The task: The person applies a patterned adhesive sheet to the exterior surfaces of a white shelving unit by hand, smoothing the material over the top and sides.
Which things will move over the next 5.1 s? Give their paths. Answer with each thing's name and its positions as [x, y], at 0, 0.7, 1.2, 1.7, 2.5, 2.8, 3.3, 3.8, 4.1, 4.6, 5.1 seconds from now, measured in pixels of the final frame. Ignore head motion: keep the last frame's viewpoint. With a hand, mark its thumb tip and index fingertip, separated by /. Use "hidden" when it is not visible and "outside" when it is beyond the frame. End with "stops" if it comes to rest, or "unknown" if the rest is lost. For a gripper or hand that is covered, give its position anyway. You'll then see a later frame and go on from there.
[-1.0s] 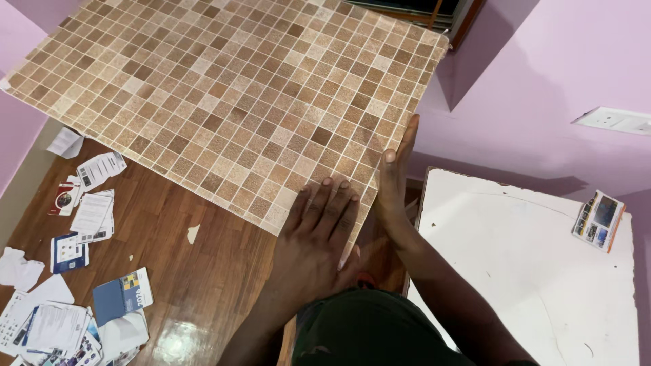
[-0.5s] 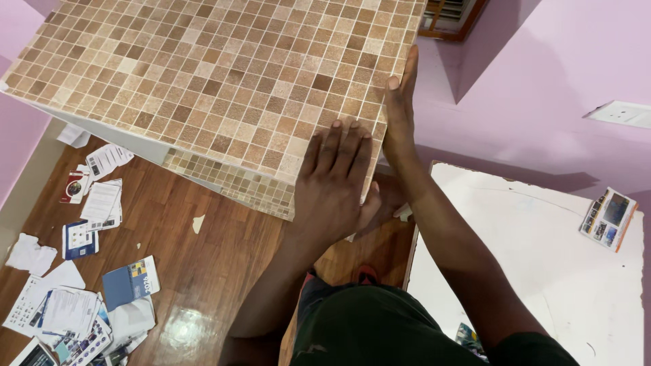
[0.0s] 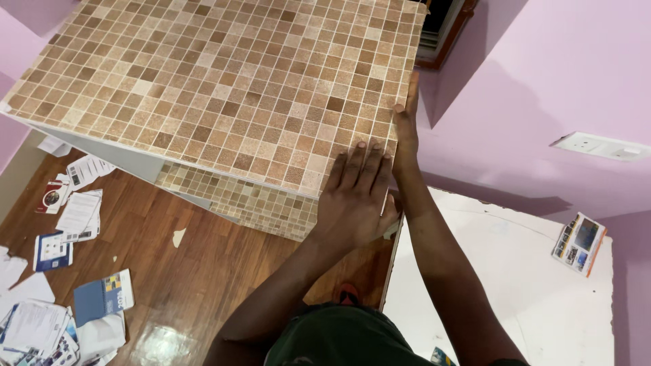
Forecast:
shelving unit with brown mosaic covering: [234, 94] [243, 105] [262, 98] [262, 98] [262, 98] [262, 98] [262, 98] [243, 106] [251, 108] [243, 99] [228, 92]
left hand: [389, 194]/[384, 156] [397, 192]/[386, 150] [297, 199]/[291, 167] [201, 253]/[195, 234] [108, 149]/[113, 136] [95, 105]/[99, 78] [113, 116]/[133, 106] [108, 112]/[128, 112] [157, 67]/[175, 68] [172, 53]/[181, 60] [176, 59]/[188, 67]
right hand: [395, 101]/[417, 66] [404, 99]/[419, 70] [328, 199]/[330, 169] [197, 207]/[192, 191] [128, 173]/[156, 155] [147, 191]/[174, 186] [63, 120]/[91, 102] [98, 111]/[115, 109] [122, 87]/[139, 80] [139, 76]/[146, 84] [138, 77]/[146, 90]

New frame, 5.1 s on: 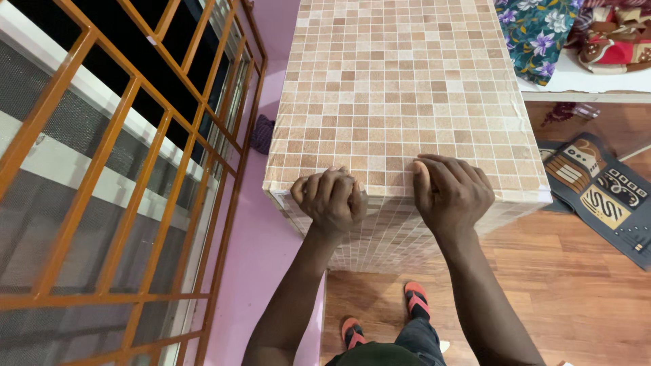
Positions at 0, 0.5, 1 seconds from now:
left hand: [355, 182]/[351, 184] [354, 183]/[351, 182] [357, 210]/[359, 204]
right hand: [418, 157]/[419, 164] [417, 159]/[417, 161] [400, 224]/[400, 198]

